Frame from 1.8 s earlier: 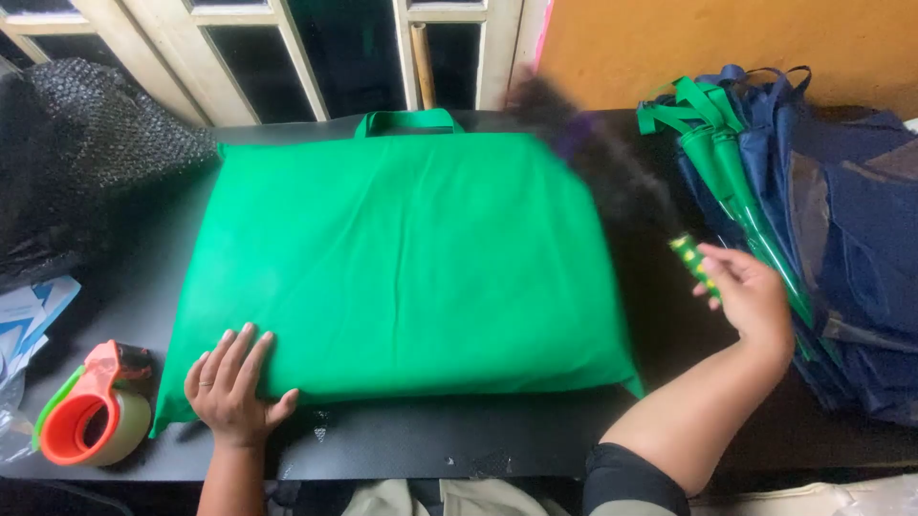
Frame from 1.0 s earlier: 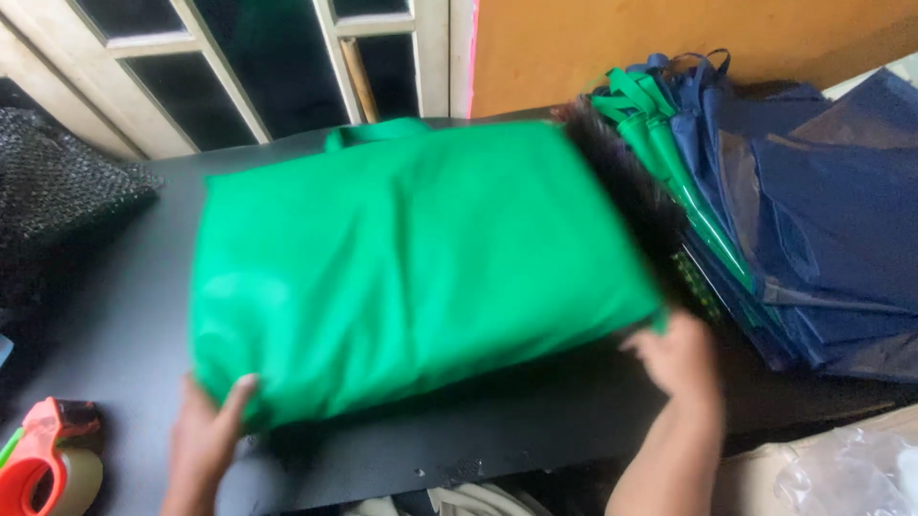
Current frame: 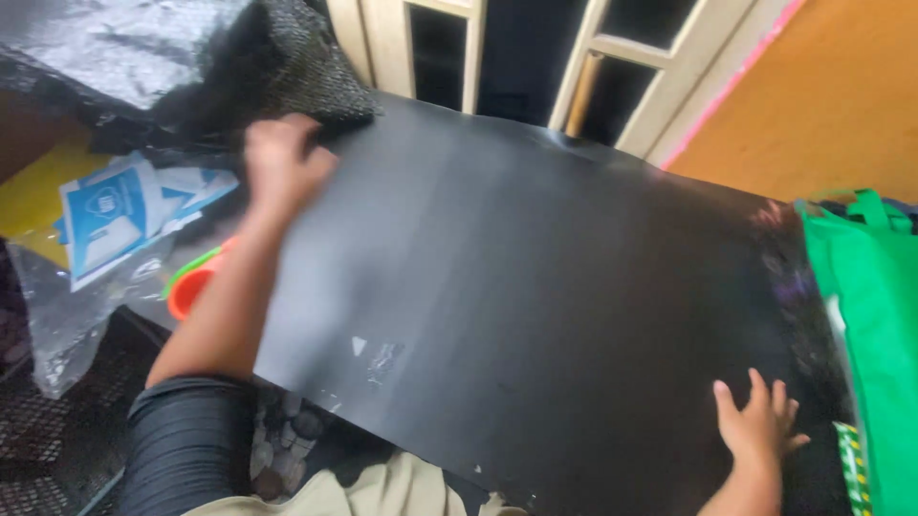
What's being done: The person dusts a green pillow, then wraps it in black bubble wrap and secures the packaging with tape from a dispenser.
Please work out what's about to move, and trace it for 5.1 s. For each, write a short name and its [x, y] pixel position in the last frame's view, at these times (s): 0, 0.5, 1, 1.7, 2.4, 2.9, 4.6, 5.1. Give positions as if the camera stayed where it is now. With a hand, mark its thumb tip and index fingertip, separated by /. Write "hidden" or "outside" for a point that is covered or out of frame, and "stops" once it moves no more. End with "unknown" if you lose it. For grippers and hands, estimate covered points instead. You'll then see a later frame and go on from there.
black bubble wrap sheet: [129, 50] [88, 40] [373, 214] [449, 257] [560, 261] [483, 265] [523, 275] [479, 251]
left hand: [325, 153]/[314, 125] [162, 53]/[118, 28] [440, 358]/[446, 361] [389, 347]/[373, 312] [538, 416]/[577, 347] [348, 222]/[355, 218] [432, 383]/[446, 369] unknown
right hand: [719, 384]/[754, 372] [723, 380]/[757, 373] [721, 382]/[755, 374] [549, 376]/[554, 375] [623, 411]/[632, 402] [538, 418]/[573, 381] [405, 373]/[394, 357] [564, 351]/[585, 320]

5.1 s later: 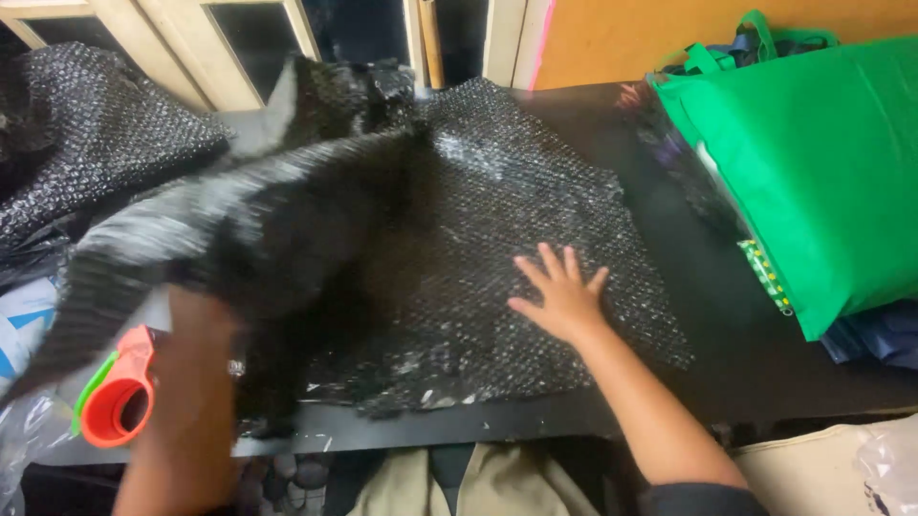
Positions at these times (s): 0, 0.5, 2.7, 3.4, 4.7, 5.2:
green pillow in bag with handles: [825, 175] [825, 175] [588, 244] [363, 247] [609, 247] [563, 235]
black bubble wrap sheet: [394, 244] [387, 237] [288, 273] [405, 396] [358, 296] [358, 296]
right hand: [513, 299]/[519, 262] [633, 302]/[646, 270] [845, 263]/[846, 266] [714, 273]/[781, 274] unknown

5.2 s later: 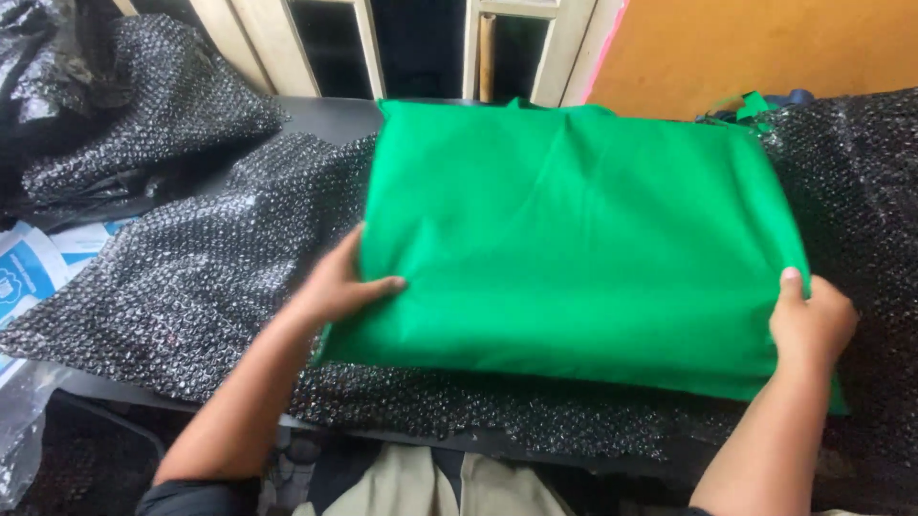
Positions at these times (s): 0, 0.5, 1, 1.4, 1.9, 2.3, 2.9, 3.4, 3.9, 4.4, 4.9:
green pillow in bag with handles: [581, 247] [541, 263] [545, 277] [545, 283] [555, 276] [551, 267] [523, 258] [499, 250] [512, 247] [512, 255] [512, 255]
black bubble wrap sheet: [316, 251] [280, 264] [292, 254] [271, 229] [253, 247] [246, 261] [220, 269] [194, 257] [332, 243] [320, 251] [326, 283]
left hand: [401, 284]/[367, 222] [184, 162]/[165, 174] [259, 153]/[245, 153] [102, 65]/[106, 66] [151, 186]/[116, 170] [145, 259]/[127, 257] [96, 258]/[74, 233] [83, 199]/[96, 169] [405, 288]/[413, 240] [344, 323]/[352, 275] [282, 348]/[263, 286]
right hand: [789, 273]/[796, 301] [735, 296]/[738, 316] [736, 303]/[743, 324] [738, 306]/[744, 328] [732, 300]/[727, 311] [739, 291]/[710, 305] [705, 284]/[681, 295] [687, 279]/[675, 286] [678, 274]/[685, 272] [380, 275]/[383, 272] [393, 323]/[379, 296]

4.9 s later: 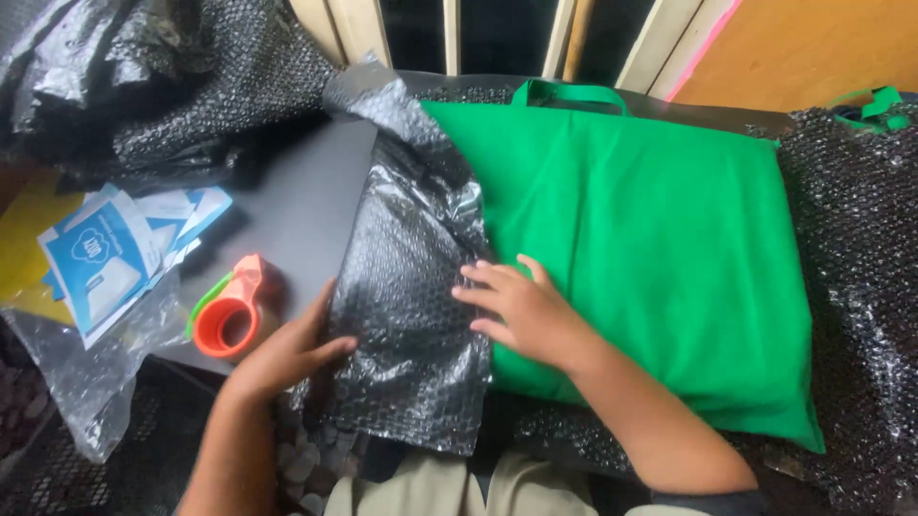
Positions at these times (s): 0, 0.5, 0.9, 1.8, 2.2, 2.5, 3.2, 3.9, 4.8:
green pillow in bag with handles: [588, 258] [588, 258] [588, 258] [588, 258] [597, 258] [599, 244] [614, 254] stops
black bubble wrap sheet: [409, 280] [417, 255] [436, 200] [434, 260] [428, 252] [431, 254] [431, 248] [435, 225] [442, 224]
left hand: [362, 341]/[343, 275] [378, 87]/[381, 109] [405, 22]/[391, 6] [395, 322]/[359, 239] [399, 337]/[368, 250] [400, 346]/[370, 255] [436, 385]/[459, 339] [481, 342]/[488, 263] [506, 288]/[499, 217]
right hand: [472, 326]/[458, 296] [470, 329]/[454, 298] [474, 332]/[455, 299] [538, 417]/[508, 311] [553, 353]/[514, 307] [555, 339]/[520, 286] [482, 367]/[480, 367] [487, 175]/[511, 164] [502, 178]/[506, 173]

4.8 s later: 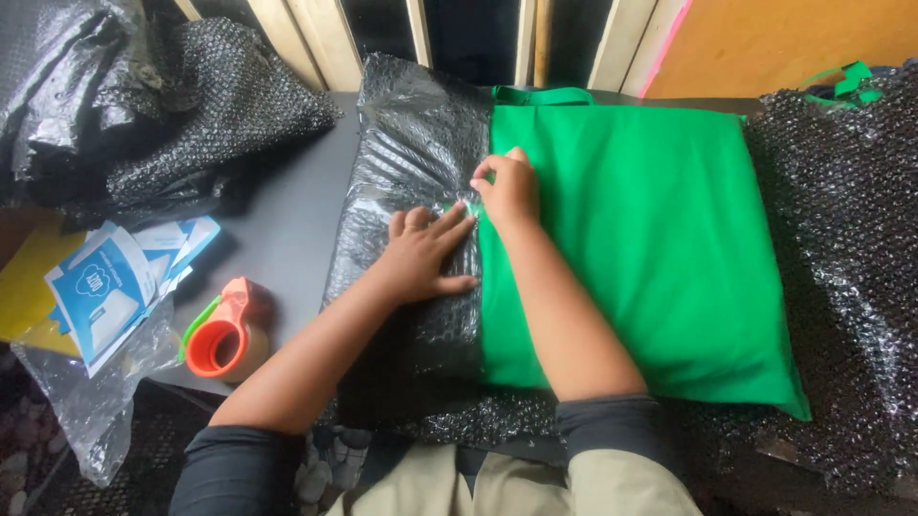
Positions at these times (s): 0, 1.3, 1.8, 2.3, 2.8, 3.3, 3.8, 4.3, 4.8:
black bubble wrap sheet: [416, 229] [561, 411] [562, 252] [550, 255] [544, 275] [535, 281] [536, 276] [548, 268] [541, 264]
left hand: [479, 286]/[470, 218] [477, 288]/[479, 217] [435, 274]/[449, 224] [437, 236]/[443, 230] [432, 254]/[467, 229] [431, 257]/[458, 228] [428, 254]/[452, 225] [426, 261]/[447, 220] [335, 328]/[314, 265]
right hand: [474, 180]/[477, 175] outside [550, 394]/[516, 388] [507, 445]/[471, 441] [489, 462]/[476, 445] [801, 483]/[773, 449] [743, 462]/[759, 420] [490, 377]/[482, 302] [618, 366]/[652, 292]

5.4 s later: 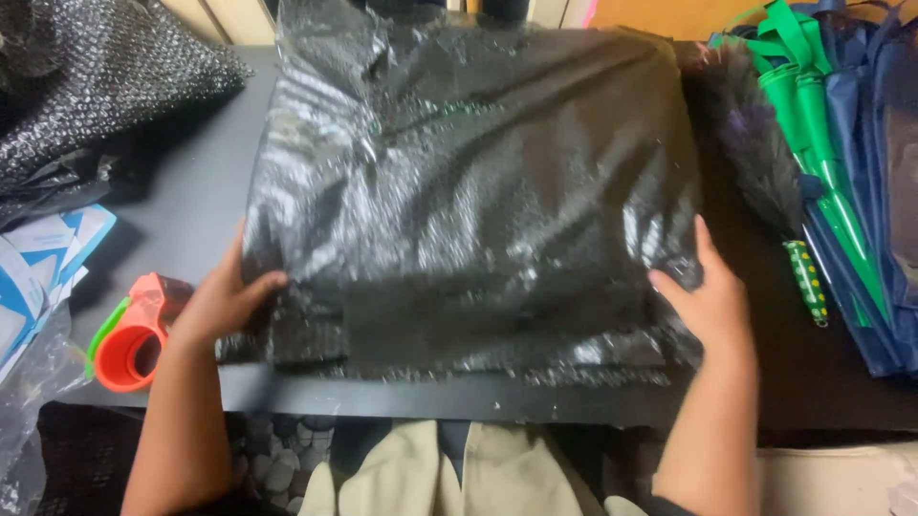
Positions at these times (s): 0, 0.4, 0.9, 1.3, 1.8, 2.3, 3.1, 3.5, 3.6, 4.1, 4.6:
orange tape dispenser with tape roll: [136, 338] [136, 338] [149, 356] [457, 347] [471, 349] [472, 342] [484, 368] [487, 376] [493, 382] [479, 377] [482, 382]
left hand: [284, 276]/[248, 210] [249, 282]/[179, 216] [203, 383]/[125, 319] [468, 406]/[429, 310] [486, 409]/[454, 311] [493, 399]/[484, 350] [495, 439]/[495, 383] [481, 437]/[479, 410] [474, 435]/[464, 416] [461, 433]/[452, 419] [459, 432]/[450, 427]
right hand: [655, 277]/[700, 219] [639, 263]/[710, 206] [644, 341]/[682, 286] [513, 323]/[530, 306] [490, 321]/[503, 311] [492, 311]/[499, 314] [519, 351]/[540, 355] [624, 320]/[646, 328] [609, 317]/[635, 320] [593, 302]/[614, 311] [564, 300]/[587, 306]

